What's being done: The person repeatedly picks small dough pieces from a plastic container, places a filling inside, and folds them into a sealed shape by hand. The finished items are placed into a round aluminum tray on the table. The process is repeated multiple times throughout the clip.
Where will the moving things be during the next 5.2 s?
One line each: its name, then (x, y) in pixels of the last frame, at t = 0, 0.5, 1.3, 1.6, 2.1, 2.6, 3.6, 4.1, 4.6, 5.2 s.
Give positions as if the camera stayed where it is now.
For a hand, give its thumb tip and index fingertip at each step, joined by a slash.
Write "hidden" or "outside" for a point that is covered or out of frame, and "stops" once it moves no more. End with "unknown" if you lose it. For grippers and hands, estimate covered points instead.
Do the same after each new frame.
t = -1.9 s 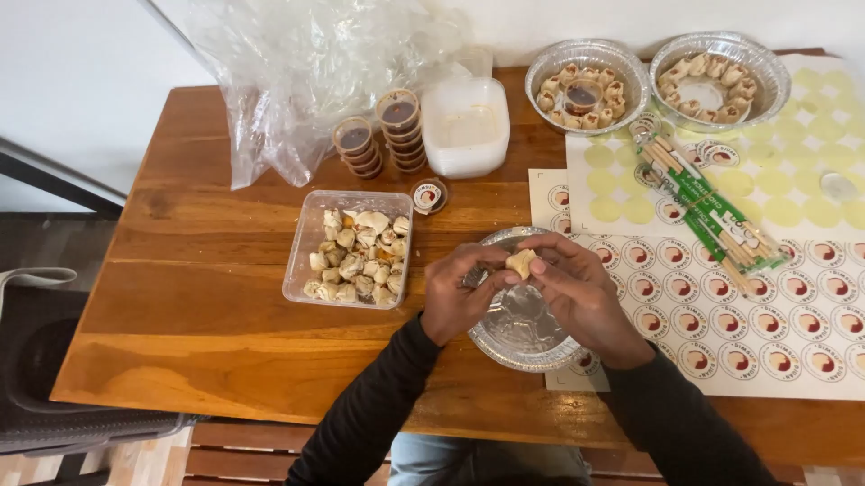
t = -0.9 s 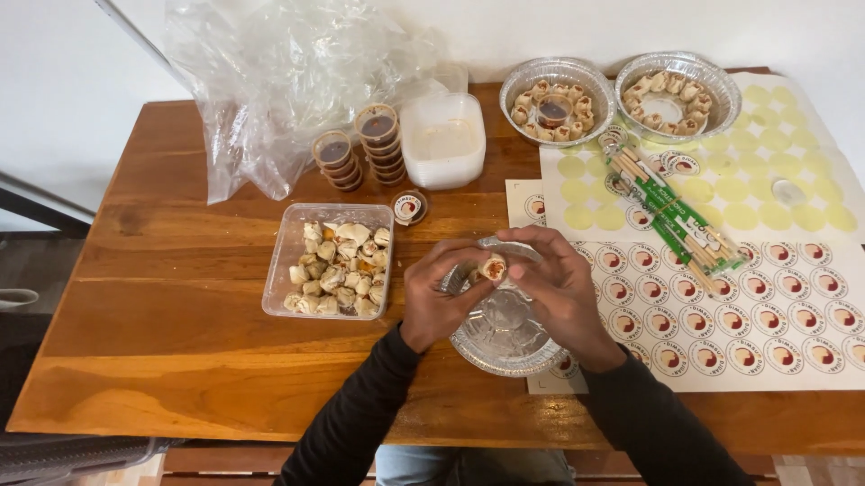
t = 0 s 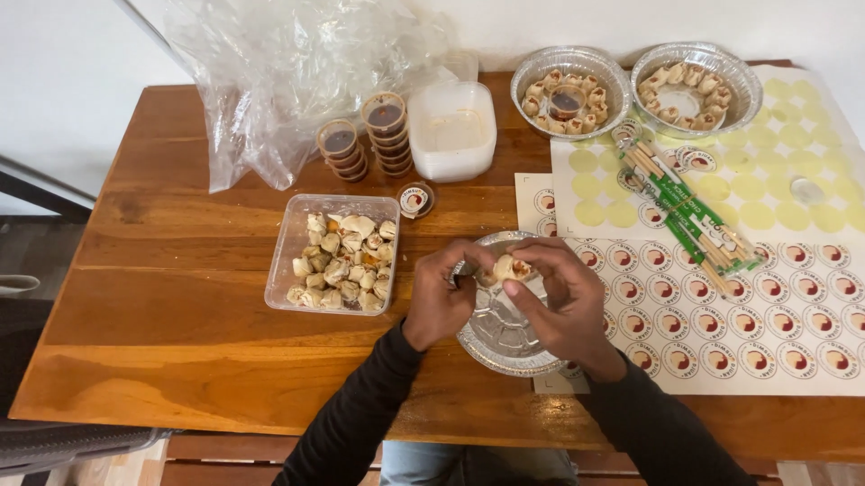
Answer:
small dumpling with orange topping: (511, 269) (486, 321) (475, 307) (484, 311) (482, 311) (481, 320) (484, 313) (480, 316) stops
left hand: (474, 269)/(495, 267) (528, 317)/(547, 301) (525, 337)/(501, 340) (521, 340)/(501, 345) (517, 344)/(496, 348) (521, 340)/(503, 350) (518, 343)/(503, 359) (517, 335)/(521, 331) (523, 339)/(541, 324) (515, 318)/(528, 319)
right hand: (502, 284)/(508, 255) (476, 337)/(475, 308) (481, 329)/(477, 289) (479, 323)/(477, 289) (475, 328)/(478, 281) (478, 340)/(464, 288) (484, 347)/(472, 285) (471, 333)/(470, 298) (485, 338)/(478, 292) (471, 325)/(466, 313)

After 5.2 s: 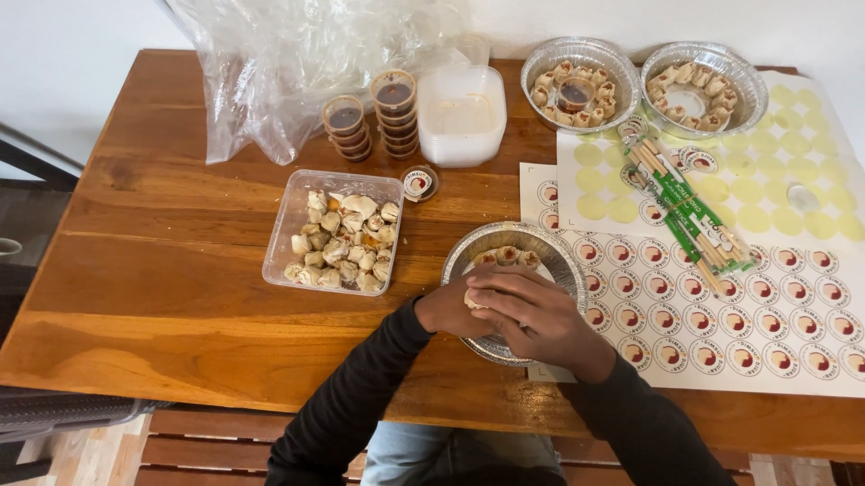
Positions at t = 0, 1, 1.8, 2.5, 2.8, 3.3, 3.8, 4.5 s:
left hand: (512, 308)/(525, 310) (516, 324)/(535, 291) (516, 323)/(533, 295) (519, 319)/(533, 278) (525, 327)/(549, 291) (515, 324)/(533, 301) (509, 326)/(532, 310) (514, 325)/(538, 290)
right hand: (472, 311)/(468, 299) (482, 320)/(471, 268) (482, 317)/(470, 269) (481, 319)/(467, 272) (472, 323)/(475, 268) stops

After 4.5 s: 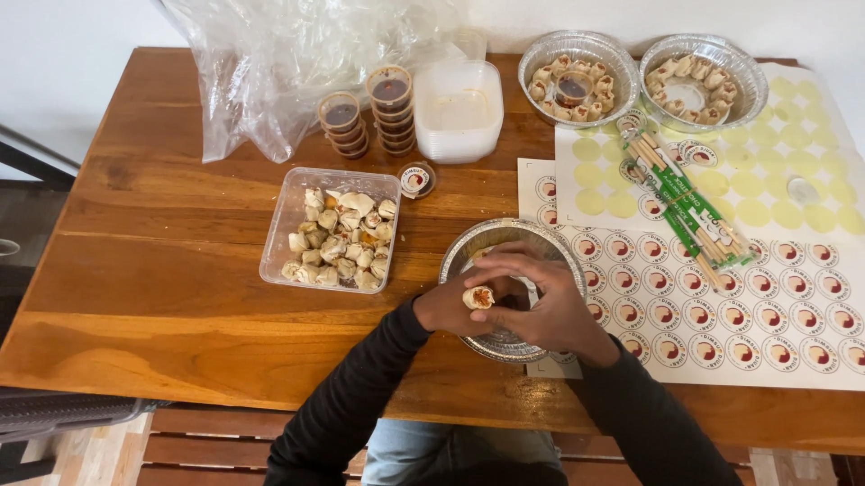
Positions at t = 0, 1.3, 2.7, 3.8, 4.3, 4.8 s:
left hand: (512, 320)/(536, 286) (518, 322)/(537, 292) (521, 331)/(537, 306) (516, 321)/(542, 295) (518, 323)/(542, 301) (517, 314)/(527, 299)
right hand: (470, 321)/(471, 260) (471, 323)/(472, 267) (473, 319)/(472, 256) (476, 314)/(463, 263) (474, 322)/(471, 254) (479, 308)/(463, 286)

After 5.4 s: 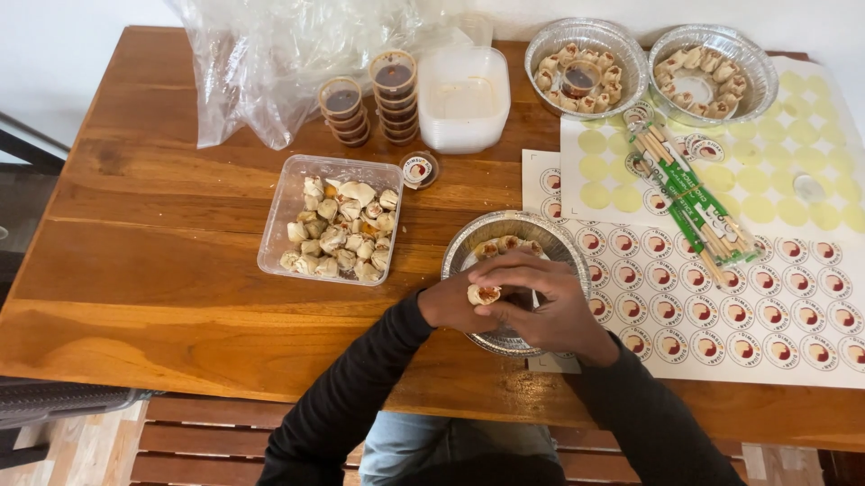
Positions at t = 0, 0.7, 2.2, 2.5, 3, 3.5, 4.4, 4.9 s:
small dumpling with orange topping: (484, 293) (484, 292) (482, 290) (483, 292) (486, 292) (497, 282) (537, 244) (525, 252)
left hand: (529, 319)/(539, 292) (522, 318)/(541, 286) (523, 331)/(540, 303) (507, 310)/(522, 289) (523, 322)/(541, 298) (516, 314)/(529, 304) (543, 264)/(527, 228) (531, 264)/(525, 238)
right hand: (474, 310)/(471, 279) (486, 313)/(480, 258) (479, 323)/(481, 249) (480, 309)/(476, 259) (484, 318)/(479, 250) (483, 310)/(496, 237) (544, 246)/(545, 216) (542, 245)/(533, 222)

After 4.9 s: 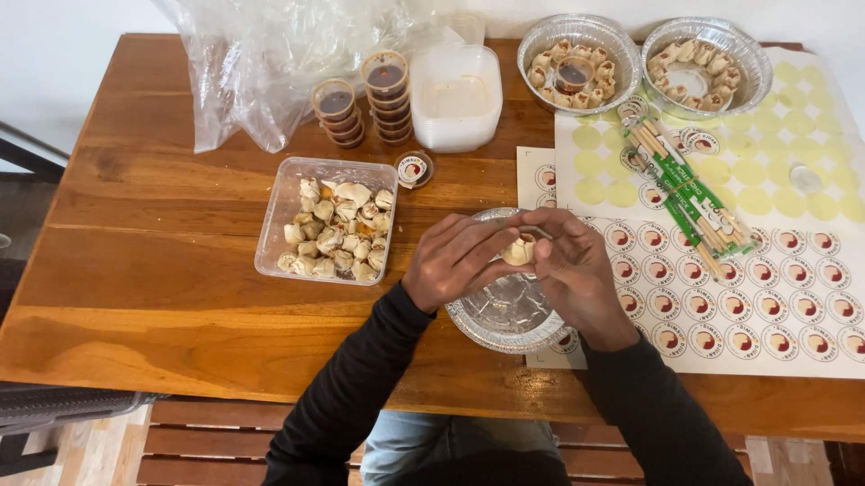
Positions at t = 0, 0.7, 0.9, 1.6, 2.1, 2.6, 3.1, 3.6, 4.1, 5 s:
small dumpling with orange topping: (519, 250) (517, 247) (517, 247) (473, 292) stops
left hand: (524, 261)/(518, 236) (512, 250)/(502, 228) (520, 260)/(498, 249) (529, 312)/(514, 297) (524, 323)/(521, 302) (522, 324)/(533, 296) (519, 327)/(532, 301) (524, 323)/(531, 299) (523, 324)/(519, 308) (527, 324)/(513, 307)
right hand: (536, 242)/(526, 220) (511, 267)/(524, 233) (511, 269)/(527, 237) (469, 309)/(468, 277) (466, 311)/(471, 284) (463, 316)/(475, 280) (458, 318)/(479, 296) (461, 313)/(475, 305) stops

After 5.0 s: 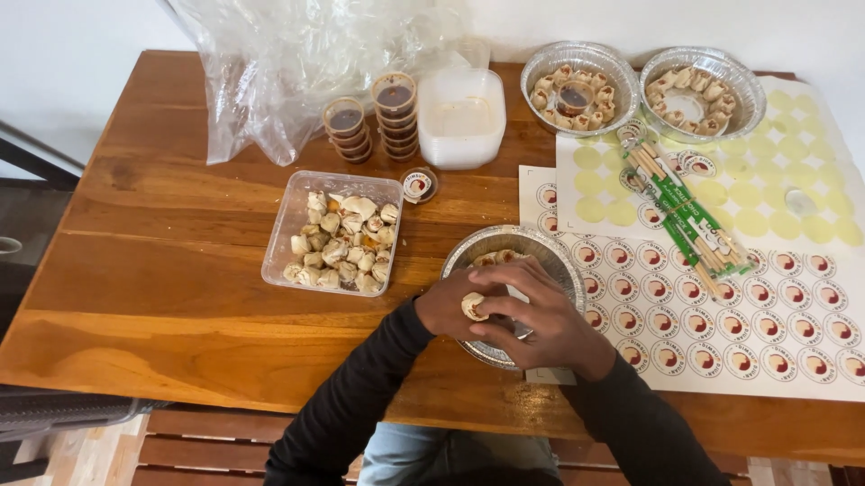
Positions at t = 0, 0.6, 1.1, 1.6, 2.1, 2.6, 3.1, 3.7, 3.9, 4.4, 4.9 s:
left hand: (528, 336)/(514, 319) (523, 335)/(521, 316) (513, 331)/(506, 315) (505, 328)/(497, 313) (505, 334)/(495, 317) (512, 332)/(513, 309) (520, 323)/(520, 308) (517, 330)/(519, 305) (508, 331)/(507, 311) (544, 333)/(547, 308) (507, 338)/(507, 318)
right hand: (468, 325)/(478, 315) (468, 323)/(472, 293) (464, 321)/(477, 298) (462, 321)/(481, 295) (466, 324)/(478, 286) (471, 322)/(471, 278) (483, 323)/(467, 285) (480, 318)/(466, 286) (473, 322)/(471, 281) stops

